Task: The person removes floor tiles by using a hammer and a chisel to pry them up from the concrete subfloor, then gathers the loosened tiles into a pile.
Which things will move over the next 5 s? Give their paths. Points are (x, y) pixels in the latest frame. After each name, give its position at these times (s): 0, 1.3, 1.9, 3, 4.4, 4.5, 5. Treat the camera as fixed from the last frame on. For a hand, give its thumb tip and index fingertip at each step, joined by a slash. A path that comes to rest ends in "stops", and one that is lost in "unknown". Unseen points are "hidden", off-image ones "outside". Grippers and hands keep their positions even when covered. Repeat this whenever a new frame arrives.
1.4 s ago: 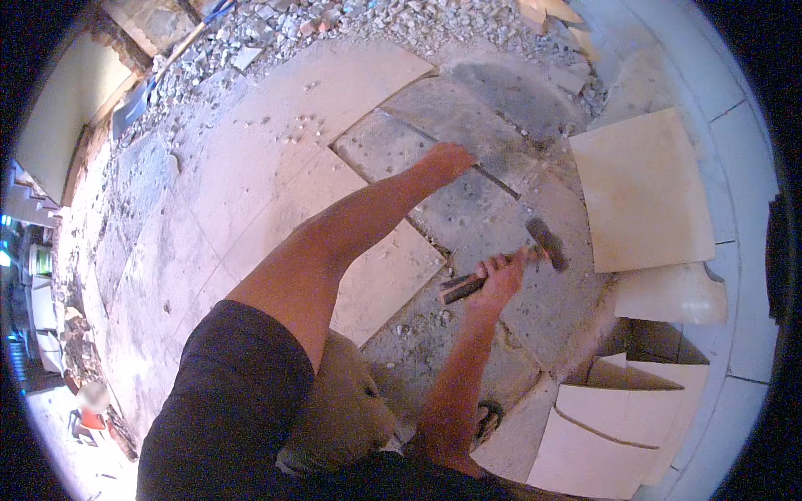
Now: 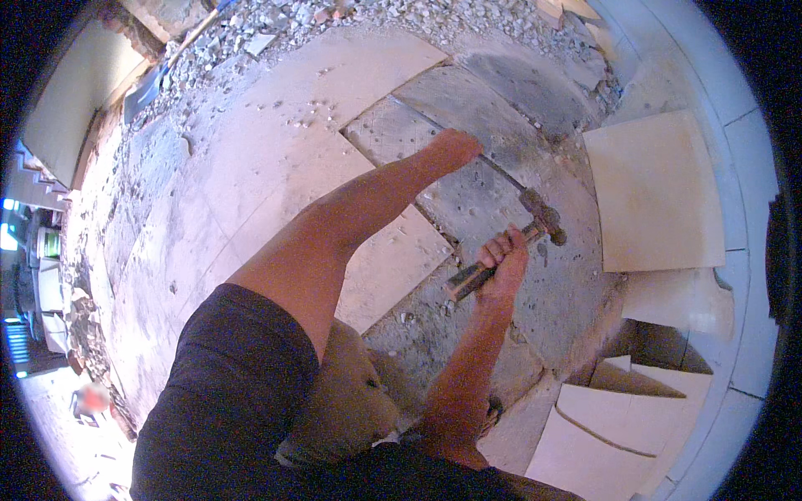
ball-peen hammer with black and orange handle: (519, 243) (564, 278) (554, 270) (505, 237) (511, 273) (509, 270) (490, 264)
long steel chisel: (464, 145) (457, 142) (457, 143) (453, 143) (446, 147) stops
long cream tile piece: (378, 71) (378, 71) (378, 71) (378, 71) (388, 63) (385, 62) (353, 56)
left hand: (471, 155)/(469, 153) (464, 152)/(470, 146) (460, 168)/(483, 155) (455, 174)/(475, 159) (364, 114)/(359, 93) (359, 112)/(362, 91) (301, 82)/(303, 76)
right hand: (526, 235)/(520, 248) (566, 260)/(558, 271) (549, 248)/(543, 264) (498, 223)/(499, 237) (497, 263)/(501, 271) (495, 262)/(499, 270) (478, 250)/(479, 257)

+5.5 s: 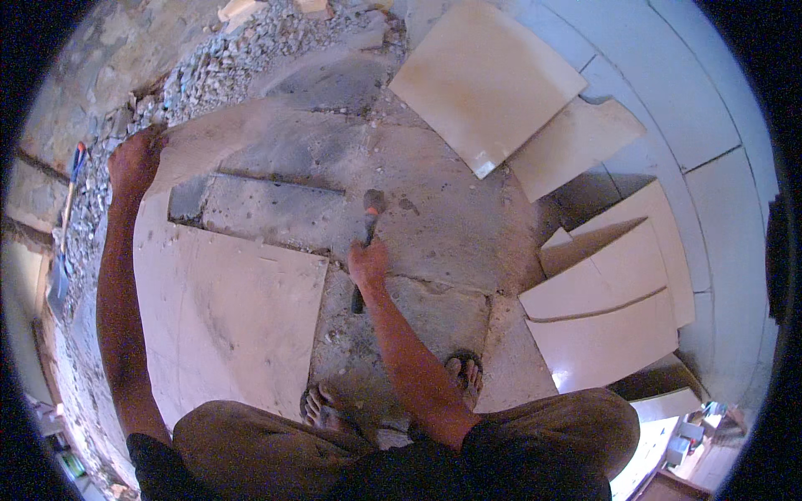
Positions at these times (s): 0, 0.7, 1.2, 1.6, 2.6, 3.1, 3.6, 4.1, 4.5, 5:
ball-peen hammer with black and orange handle: (368, 238) (406, 257) (406, 257) (406, 257) (411, 257) (328, 270) (256, 277) (261, 263) (273, 262) (221, 246)
long steel chisel: (282, 183) (282, 183) (282, 183) (282, 183) (287, 181) (225, 177) (224, 181) (225, 184) (216, 189) (217, 190)
long cream tile piece: (215, 135) (425, 90) (454, 127) (465, 137) (448, 138) stops
left hand: (164, 137)/(159, 128) (362, 41)/(388, 15) (232, 97)/(233, 51) (146, 215)/(136, 196) (337, 205)/(345, 186) (269, 180)/(265, 169) (259, 186)/(263, 169) (255, 185)/(260, 168) (254, 182)/(247, 186) (254, 185)/(252, 182)
right hand: (355, 245)/(368, 241) (463, 124)/(533, 98) (466, 124)/(483, 109) (483, 126)/(498, 110) (430, 245)/(434, 250) (371, 254)/(385, 256) (336, 242)/(339, 242) (344, 240)/(341, 235) (334, 240)/(345, 240) (294, 212)/(310, 208)

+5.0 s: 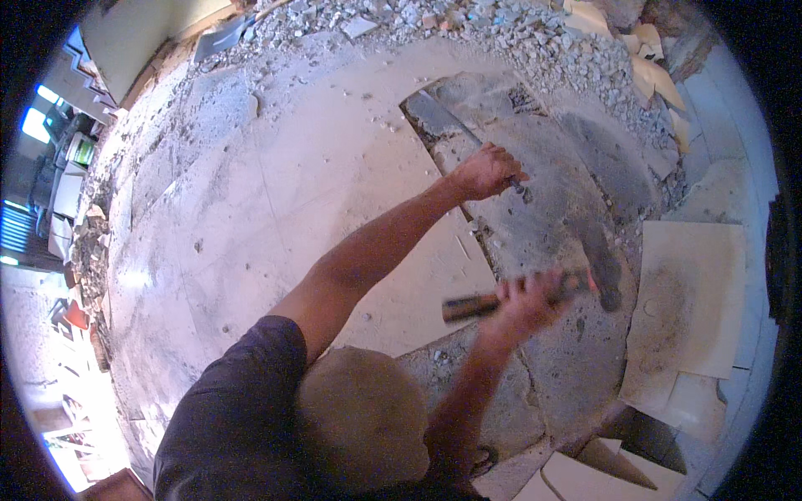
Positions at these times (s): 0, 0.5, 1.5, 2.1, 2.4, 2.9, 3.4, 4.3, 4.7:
ball-peen hammer with black and orange handle: (551, 288) (524, 261) (515, 280) (501, 256) (515, 281) (495, 267) (499, 274) (530, 330) (545, 347)
long steel chisel: (476, 140) (485, 139) (479, 142) (479, 140) (481, 144) (479, 145) (479, 146) (476, 105) (387, 79)
left hand: (520, 184)/(518, 178) (521, 185)/(522, 179) (511, 177)/(512, 173) (516, 183)/(507, 175) (513, 186)/(504, 177) (511, 189)/(500, 178) (508, 193)/(499, 183) (507, 119)/(505, 112) (471, 111)/(478, 99)
right hand: (554, 271)/(558, 275) (524, 244)/(526, 248) (501, 255)/(499, 264) (486, 230)/(487, 240) (498, 251)/(492, 253) (483, 249)/(478, 253) (483, 253)/(480, 264) (519, 302)/(514, 318) (553, 302)/(550, 308)

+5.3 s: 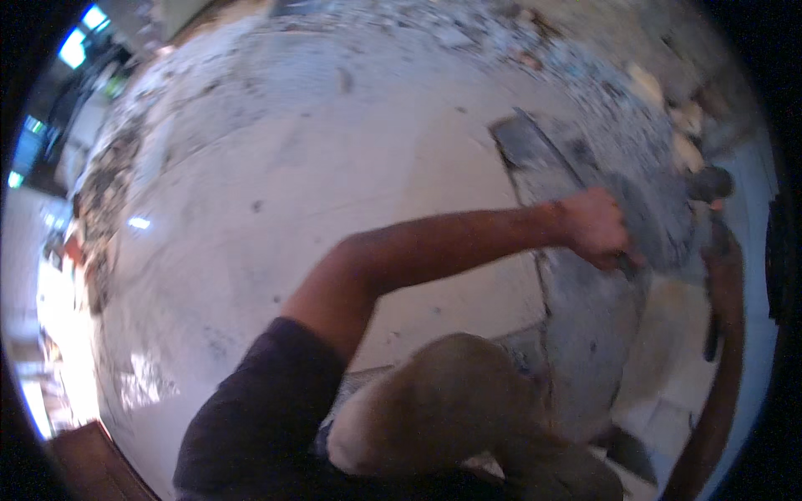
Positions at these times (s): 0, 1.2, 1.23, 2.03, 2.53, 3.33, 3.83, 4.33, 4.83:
ball-peen hammer with black and orange handle: (717, 244) (558, 288) (555, 279) (543, 290) (559, 318) (570, 310) (593, 300) (579, 257) (590, 277)
long steel chisel: (576, 179) (535, 175) (533, 175) (531, 177) (531, 150) (585, 171) (574, 165) (573, 168) (569, 170)
narrow curved cream tile shard: hidden hidden hidden hidden (467, 86) (452, 66) stops
left hand: (615, 267)/(621, 258) (550, 220)/(562, 219) (548, 220)/(559, 218) (548, 219)/(550, 214) (546, 181)/(553, 177) (594, 213)/(597, 209) (588, 205)/(583, 199) (583, 205)/(586, 203) (578, 205)/(583, 205)
right hand: (684, 271)/(695, 263) (550, 277)/(551, 286) (550, 273)/(551, 282) (530, 278)/(528, 286) (555, 305)/(554, 317) (562, 301)/(563, 310) (584, 286)/(579, 293) (579, 249)/(573, 258) (587, 258)/(579, 268)

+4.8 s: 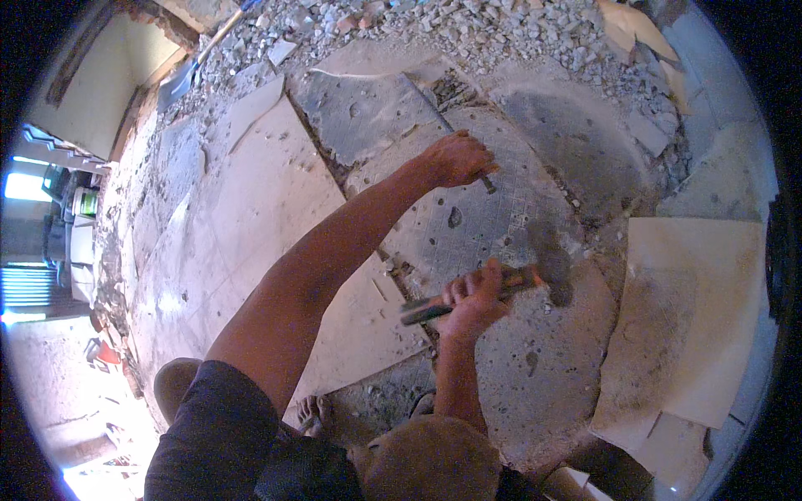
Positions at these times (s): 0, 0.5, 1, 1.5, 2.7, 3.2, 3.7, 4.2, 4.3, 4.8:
ball-peen hammer with black and orange handle: (499, 284) (463, 258) (452, 271) (471, 286) (485, 220) (445, 213) (483, 293) (452, 326) (451, 326) (441, 353)
long steel chisel: (449, 130) (447, 129) (440, 123) (429, 101) (436, 94) (402, 97) (242, 26) (273, 156) (255, 143) (207, 171)
narrow curved cream tile shard: (254, 109) (254, 109) (254, 109) (254, 109) (254, 109) (254, 109) (254, 109) (254, 109) (241, 107) (238, 97)
pointed cream tile shard: (401, 58) (401, 58) (401, 58) (399, 55) (400, 55) (385, 48) stops
small cream tile shard: (346, 63) (346, 63) (346, 63) (346, 63) (346, 63) (339, 60) (332, 54) stops
left hand: (482, 170)/(493, 165) (478, 167)/(489, 161) (468, 162)/(479, 158) (465, 125)/(477, 123) (478, 115)/(477, 117) (438, 120)/(427, 119) (295, 44)/(296, 42) (289, 178)/(295, 174) (266, 166)/(273, 160) (224, 162)/(224, 161)
right hand: (486, 258)/(475, 276) (461, 246)/(461, 260) (439, 251)/(442, 261) (463, 265)/(466, 279) (482, 189)/(477, 207) (434, 194)/(441, 207) (467, 271)/(472, 292) (441, 306)/(450, 319) (439, 312)/(449, 324) (427, 339)/(438, 346)

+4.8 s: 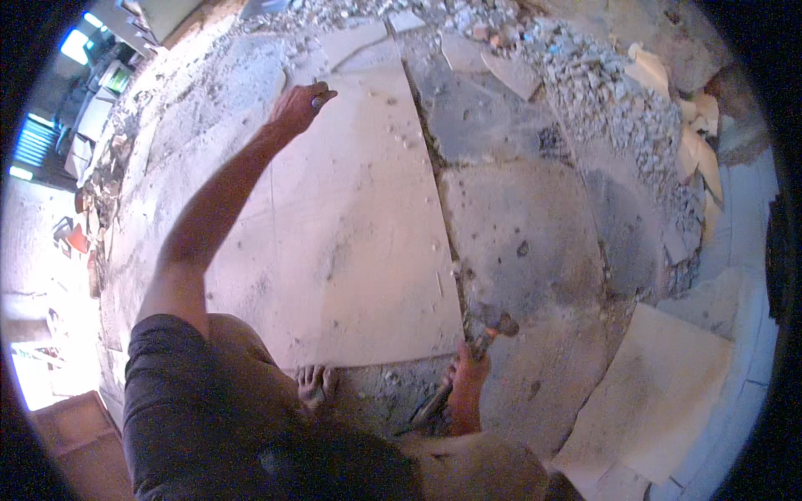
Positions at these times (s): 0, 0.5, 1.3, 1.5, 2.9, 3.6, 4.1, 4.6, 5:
ball-peen hammer with black and orange handle: (470, 359) (478, 357) (492, 360) (497, 361) outside outside outside outside outside
long steel chisel: (307, 95) (417, 178) (186, 143) (250, 203) (397, 464) (402, 445) (407, 438) stops
left hand: (333, 95)/(328, 94) (478, 186)/(447, 183) (225, 110)/(212, 126) (312, 198)/(304, 191) outside (418, 486)/(421, 478) (426, 481)/(426, 468) stops
right hand: (463, 343)/(468, 353) (477, 338)/(473, 338) (490, 330)/(492, 335) (487, 360)/(491, 367) outside outside outside outside outside

